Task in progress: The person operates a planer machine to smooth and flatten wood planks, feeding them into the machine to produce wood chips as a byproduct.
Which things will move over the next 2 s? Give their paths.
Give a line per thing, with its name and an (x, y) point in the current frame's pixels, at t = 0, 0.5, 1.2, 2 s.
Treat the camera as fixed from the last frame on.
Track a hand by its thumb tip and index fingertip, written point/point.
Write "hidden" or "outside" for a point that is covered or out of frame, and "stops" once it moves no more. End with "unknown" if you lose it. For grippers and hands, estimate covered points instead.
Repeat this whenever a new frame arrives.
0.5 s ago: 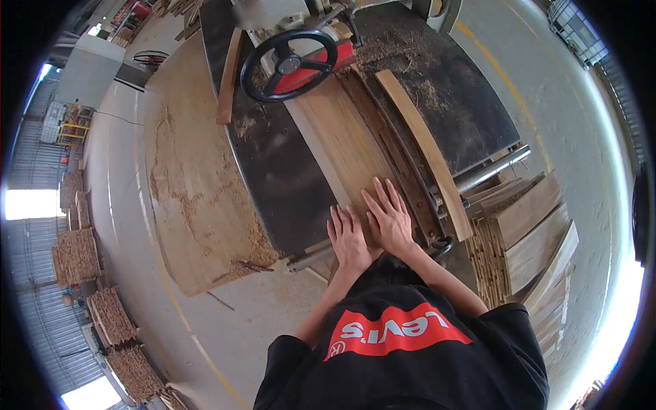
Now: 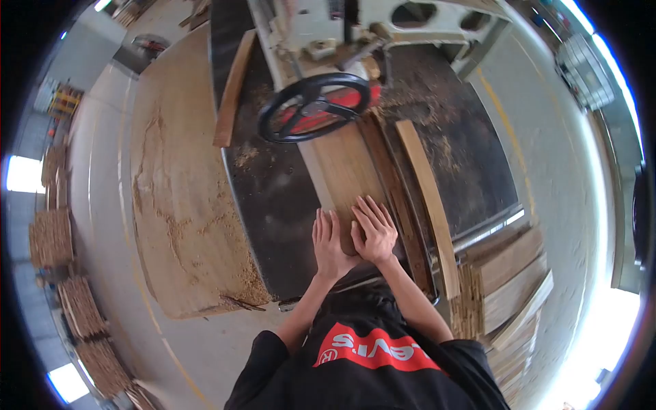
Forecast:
wide wooden plank: (343, 172) (321, 161) (322, 148) hidden
narrow wooden strip: (233, 87) (224, 91) (260, 170) (329, 236)
left hand: (363, 248)/(334, 211) (241, 149)/(212, 145) (263, 225)/(289, 214) (342, 276)/(361, 260)
right hand: (358, 221)/(357, 208) (337, 176)/(334, 165) (339, 276)/(341, 252) (380, 314)/(384, 295)

